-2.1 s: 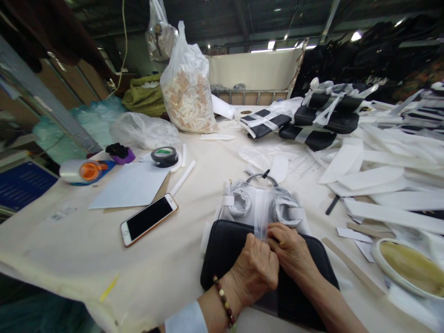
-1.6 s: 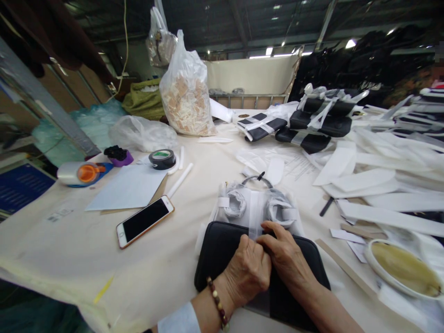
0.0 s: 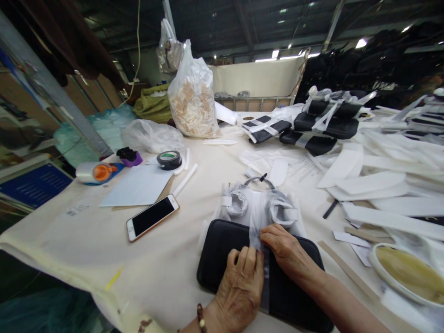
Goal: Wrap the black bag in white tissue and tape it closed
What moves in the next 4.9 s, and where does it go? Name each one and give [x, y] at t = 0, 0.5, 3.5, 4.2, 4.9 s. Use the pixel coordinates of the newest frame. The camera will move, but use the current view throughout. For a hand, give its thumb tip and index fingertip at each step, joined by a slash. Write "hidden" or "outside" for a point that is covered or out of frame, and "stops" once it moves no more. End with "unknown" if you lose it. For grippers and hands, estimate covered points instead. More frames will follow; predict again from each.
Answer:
piece of clear tape: hidden hidden outside [285, 262] [265, 249]
right hand: [268, 238]/[262, 251] [269, 238]/[265, 254] outside [284, 259]/[280, 270] [269, 251]/[269, 263]

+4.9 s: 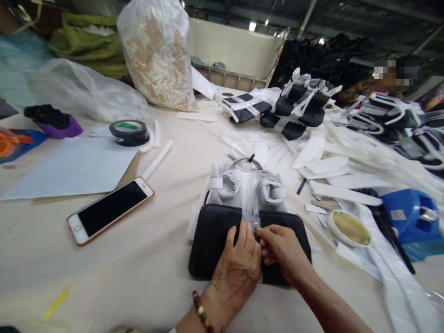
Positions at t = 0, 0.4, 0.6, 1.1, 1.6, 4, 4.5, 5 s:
piece of clear tape: [255, 228] [253, 223] [253, 222] [254, 230] [258, 238] hidden hidden hidden
piece of clear tape: hidden hidden hidden hidden hidden outside [434, 265] hidden
right hand: [258, 229]/[261, 240] [254, 220]/[257, 235] [253, 219]/[257, 237] [253, 228]/[257, 241] [255, 237]/[266, 265] outside [428, 258]/[431, 267] unknown

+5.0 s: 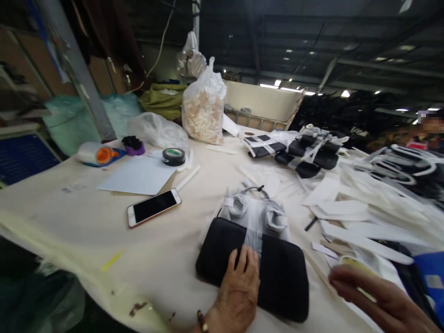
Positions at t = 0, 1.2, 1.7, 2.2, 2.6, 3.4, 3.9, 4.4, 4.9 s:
black bag with wrapped handles: [253, 257] [256, 257] [254, 256] [255, 257] [255, 256] [255, 254] [250, 257] [257, 254] [254, 245]
translucent white tissue band: [254, 240] [256, 253] [252, 259] [254, 260] [254, 252] [254, 250] [251, 249] [259, 258] [261, 217]
left hand: [256, 275]/[258, 256] [260, 283]/[258, 261] [251, 293]/[256, 274] [254, 285]/[254, 265] [252, 287]/[253, 271] [215, 254]/[207, 231] [212, 250]/[200, 232] [263, 243]/[265, 231] [269, 241]/[262, 247]

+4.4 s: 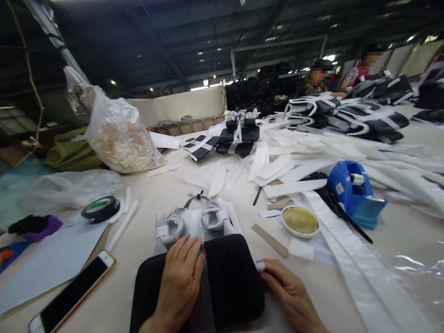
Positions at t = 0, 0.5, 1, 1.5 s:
translucent white tissue band: [202, 273] [198, 226] [194, 227] [190, 232]
left hand: [200, 255]/[201, 240] [210, 247]/[210, 255] [210, 248]/[212, 255] [212, 246]/[215, 255]
right hand: [261, 274]/[255, 277] [242, 288]/[236, 301] [246, 291]/[238, 292] [252, 284]/[238, 293]

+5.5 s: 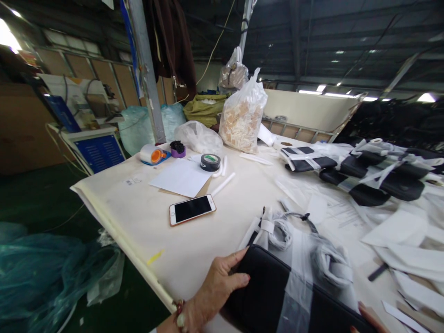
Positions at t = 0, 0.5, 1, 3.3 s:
black bag with wrapped handles: [300, 289] [303, 319] [300, 325] hidden
translucent white tissue band: [299, 287] [305, 323] [300, 325] hidden
left hand: [253, 281]/[255, 249] [242, 281]/[232, 245] [252, 272]/[239, 247] unknown

